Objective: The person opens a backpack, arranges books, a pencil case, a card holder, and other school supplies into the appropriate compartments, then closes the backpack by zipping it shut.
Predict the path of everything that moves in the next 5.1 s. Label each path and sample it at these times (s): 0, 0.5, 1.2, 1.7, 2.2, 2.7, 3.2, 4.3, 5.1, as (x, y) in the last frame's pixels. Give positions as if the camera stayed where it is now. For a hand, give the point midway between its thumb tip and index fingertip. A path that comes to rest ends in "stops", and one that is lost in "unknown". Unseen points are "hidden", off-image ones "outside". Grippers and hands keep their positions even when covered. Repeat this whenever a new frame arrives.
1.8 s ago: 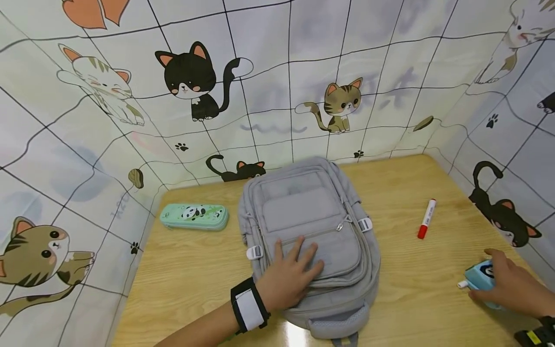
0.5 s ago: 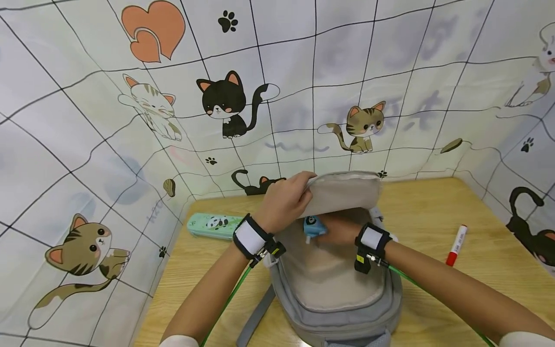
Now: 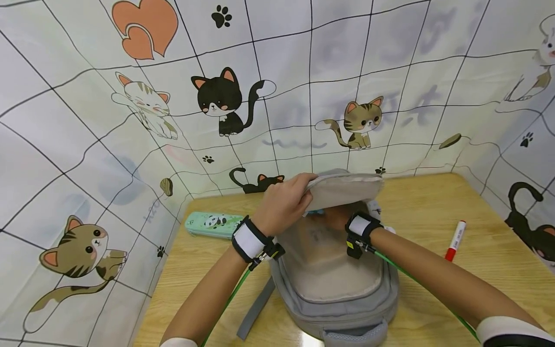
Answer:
gray backpack: (334, 258) (331, 256) (328, 252) (328, 253) (327, 250) (326, 254) (323, 257) stops
blue pencil sharpener: (316, 211) (327, 217) (329, 220) stops
mint green panda pencil case: (215, 226) (215, 226) (215, 226) (215, 226) (219, 224) (200, 210) (281, 259) (297, 234) (306, 226)
left hand: (315, 182) (310, 187) (305, 230) (225, 218) (214, 229) (203, 221) (273, 257) (301, 260) (312, 243)
right hand: (312, 208) (331, 216) (345, 218) (347, 195) (344, 195) (338, 187) (328, 185) (329, 192) (332, 197)

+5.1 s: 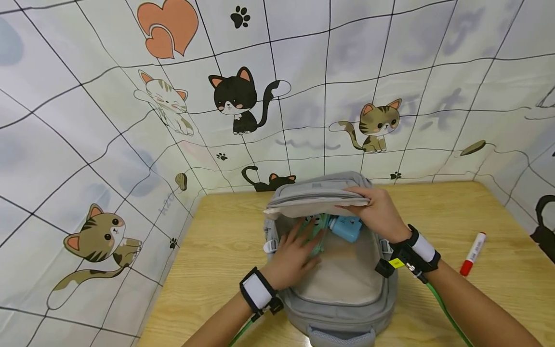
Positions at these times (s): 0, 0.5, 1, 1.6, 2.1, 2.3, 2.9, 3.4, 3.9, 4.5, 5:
left hand: (322, 245) (270, 222) (278, 226) (277, 226) (277, 251) (278, 264) (285, 296) (323, 315) (319, 305) (322, 295) (321, 295)
right hand: (344, 201) (362, 259) (360, 283) (280, 220) (278, 222) (279, 222) (280, 222) (280, 222) (315, 305) (327, 308) (345, 311)

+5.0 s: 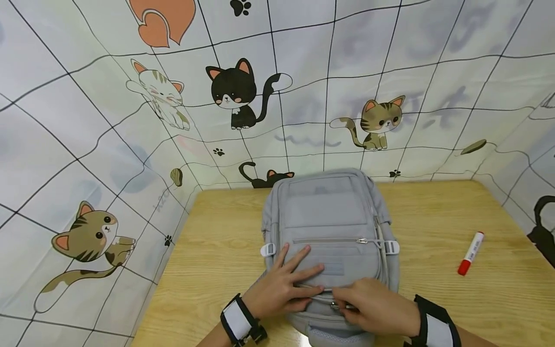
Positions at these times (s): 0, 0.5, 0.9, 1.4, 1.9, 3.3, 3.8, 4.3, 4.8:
left hand: (321, 296) (320, 298) (320, 297) (343, 305) (349, 301) unknown
right hand: (346, 313) (378, 304) (394, 298) (391, 299) (400, 274) (384, 217) (384, 210) (377, 216) (397, 238)

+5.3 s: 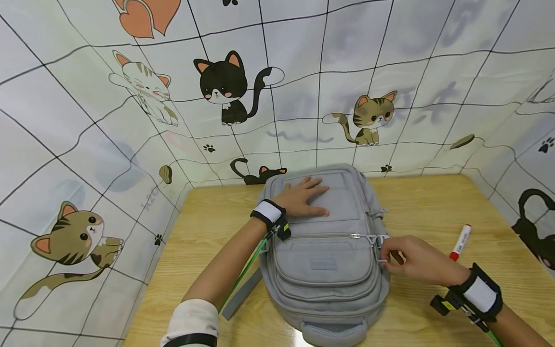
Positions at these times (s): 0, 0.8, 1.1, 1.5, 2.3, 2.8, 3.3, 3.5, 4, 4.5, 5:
gray backpack: (324, 248) (325, 247) (325, 248) (324, 248) (325, 252) (321, 255) (322, 252) (319, 247) (307, 245) stops
right hand: (387, 265) (371, 307) (356, 313) (357, 271) (360, 218) (346, 208) (371, 243) (364, 231) (347, 211) (361, 221) (370, 231)

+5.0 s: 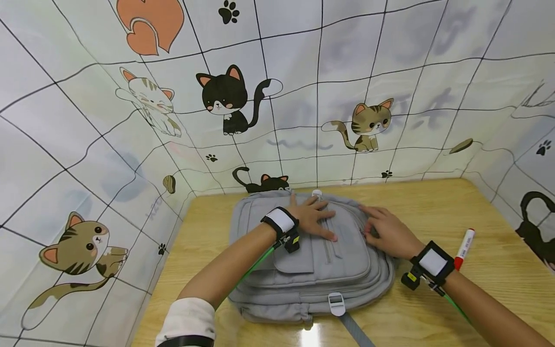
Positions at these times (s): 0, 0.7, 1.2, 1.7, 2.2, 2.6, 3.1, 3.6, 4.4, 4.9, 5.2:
right hand: (373, 237) (380, 258) (383, 271) (384, 279) (392, 264) (371, 251) (370, 248) (370, 248) (365, 228) (354, 212) (374, 236)

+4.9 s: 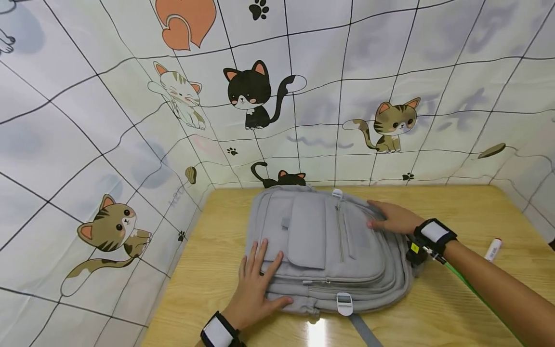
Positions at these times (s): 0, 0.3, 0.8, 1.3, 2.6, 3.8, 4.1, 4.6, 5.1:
gray backpack: (328, 250) (335, 251) (335, 255) (337, 259) (339, 257) stops
white marker with red cap: (492, 253) (492, 253) (492, 253) (492, 253) hidden (330, 257) (326, 234) hidden hidden
left hand: (291, 275) (281, 256) (275, 254) (284, 249) (342, 290) (331, 203) (332, 207) (333, 213) (334, 218)
right hand: (372, 213) (392, 238) (386, 211) (375, 220) unknown

